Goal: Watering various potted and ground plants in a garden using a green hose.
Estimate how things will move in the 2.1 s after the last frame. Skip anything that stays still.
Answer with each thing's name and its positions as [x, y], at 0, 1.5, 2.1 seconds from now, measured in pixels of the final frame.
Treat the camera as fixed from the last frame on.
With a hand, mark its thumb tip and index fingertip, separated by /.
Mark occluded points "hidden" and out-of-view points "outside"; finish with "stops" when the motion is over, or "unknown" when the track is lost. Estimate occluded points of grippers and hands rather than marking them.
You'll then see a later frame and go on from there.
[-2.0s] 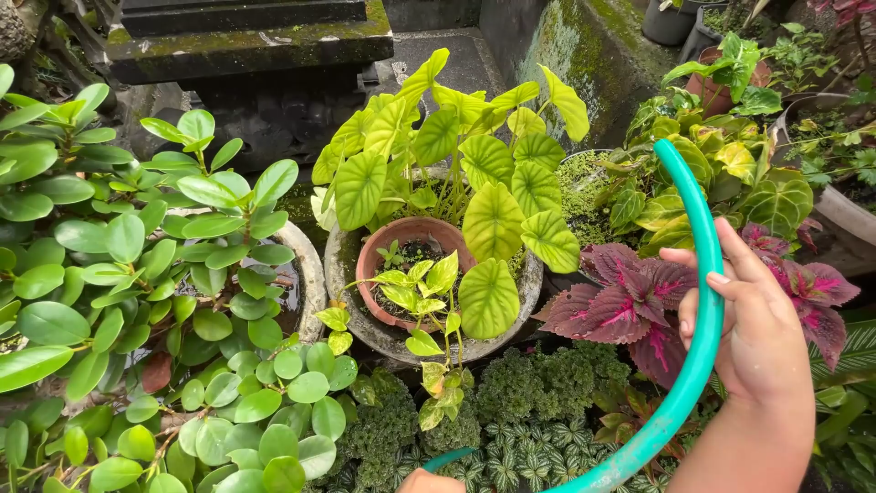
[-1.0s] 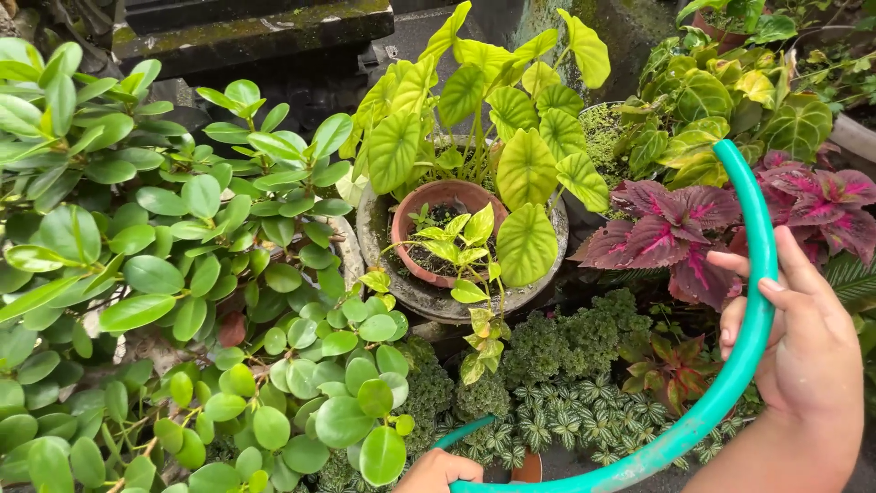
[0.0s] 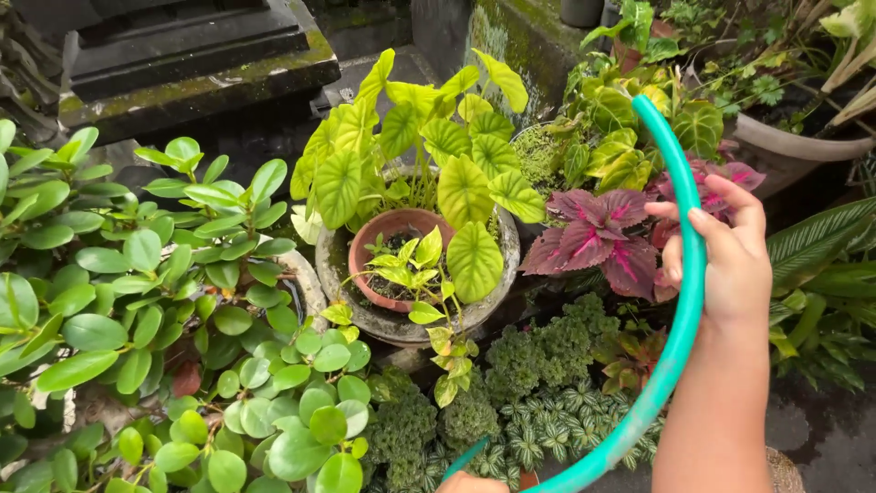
green garden hose: [680, 340] [735, 359] [707, 352]
right hand: [691, 211]/[705, 182] [697, 211]/[688, 185] [681, 217]/[669, 188]

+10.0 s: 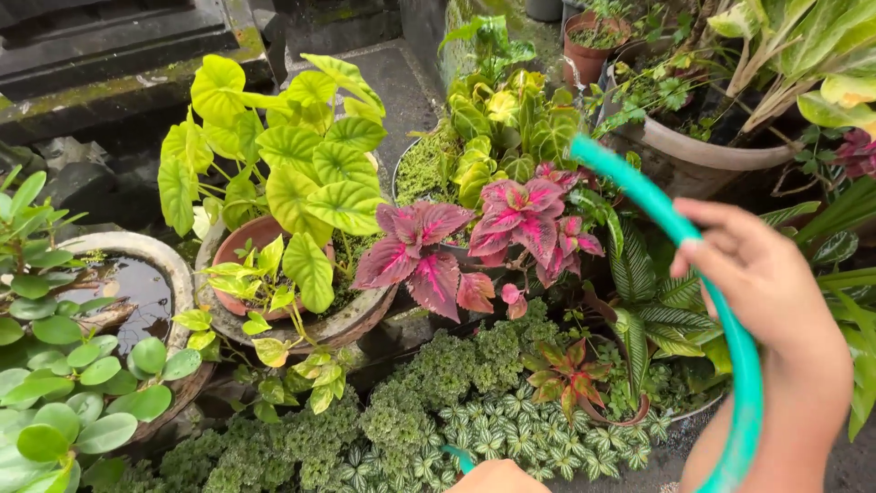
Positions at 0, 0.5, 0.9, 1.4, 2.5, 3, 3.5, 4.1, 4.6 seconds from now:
green garden hose: [746, 373] [689, 441] outside outside outside outside outside outside outside
right hand: [687, 249]/[675, 209] [662, 387]/[645, 341] [474, 398]/[467, 355] [367, 398]/[372, 358] outside/[540, 490] outside outside outside outside

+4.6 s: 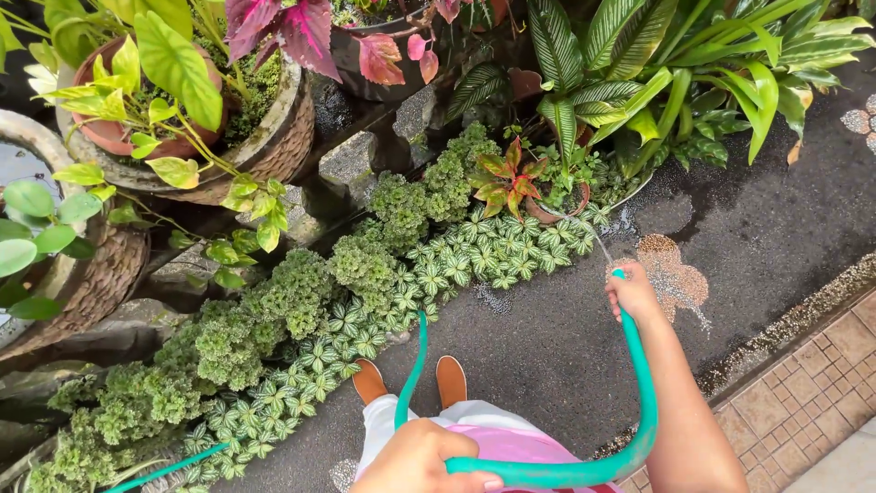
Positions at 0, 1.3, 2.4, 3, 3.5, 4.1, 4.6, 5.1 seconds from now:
green garden hose: [642, 444] [591, 414] [715, 378] [743, 383] [740, 390] [727, 399] [779, 385] [738, 357]
left hand: [500, 481]/[444, 478] [443, 425]/[394, 425] [601, 411]/[574, 422] [652, 402]/[604, 409] [650, 405]/[602, 412] [645, 406]/[600, 410] [659, 409]/[618, 416] [634, 407]/[593, 419]
right hand: [611, 285]/[616, 275] [590, 306]/[595, 292] [635, 282]/[629, 270] [630, 278]/[627, 264] [627, 285]/[626, 271] [629, 313]/[631, 299] [666, 231]/[678, 229] [610, 238]/[607, 222]

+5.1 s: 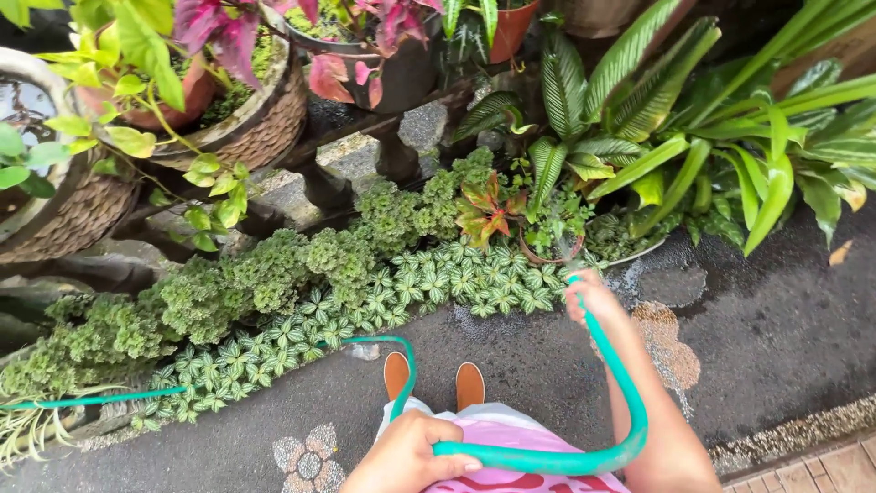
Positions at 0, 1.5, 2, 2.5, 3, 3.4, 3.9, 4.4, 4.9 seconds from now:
green garden hose: [630, 449] [334, 431] [433, 478] [416, 473] [423, 469] [420, 492] [409, 492] outside outside
left hand: [480, 466]/[438, 465] outside outside outside outside outside outside stops
right hand: [565, 292]/[568, 275] [399, 318]/[397, 324] [410, 333]/[416, 323] [408, 324]/[413, 310] [416, 342]/[418, 331] [421, 339]/[429, 328] [419, 325]/[431, 316] [419, 322]/[429, 308] [412, 330]/[417, 315]

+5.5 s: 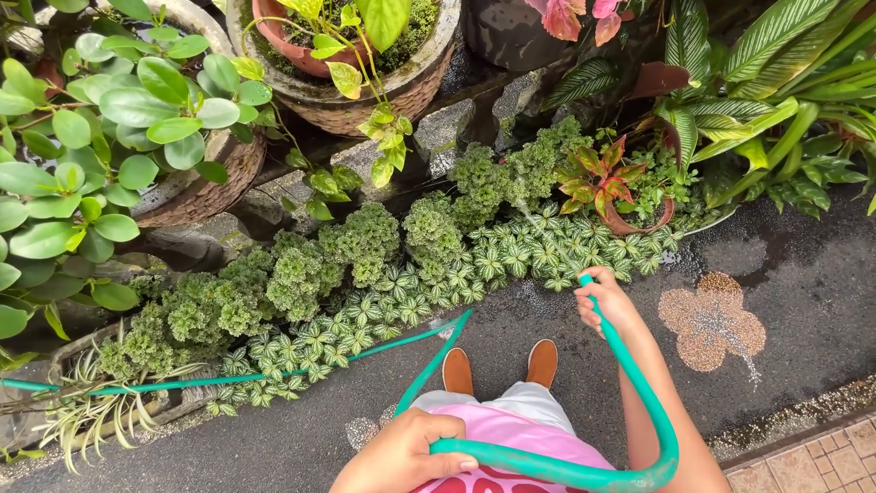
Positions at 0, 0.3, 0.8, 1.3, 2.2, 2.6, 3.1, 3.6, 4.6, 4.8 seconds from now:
green garden hose: [660, 472] [653, 461] [659, 472] [651, 475] [637, 461] [646, 463] outside outside outside outside
left hand: [474, 463]/[449, 465] [474, 457]/[455, 459] [476, 463]/[450, 460] [470, 463]/[448, 462] [462, 462]/[439, 465] [474, 462]/[438, 462] outside/[514, 490] outside outside outside
right hand: [577, 291]/[581, 277] [589, 308]/[598, 295] [613, 312]/[627, 307] [590, 319]/[594, 303] [558, 331]/[555, 318] [562, 349]/[560, 335] [625, 369]/[630, 358] [679, 408]/[684, 395] [658, 405]/[660, 394] [624, 395]/[624, 381]

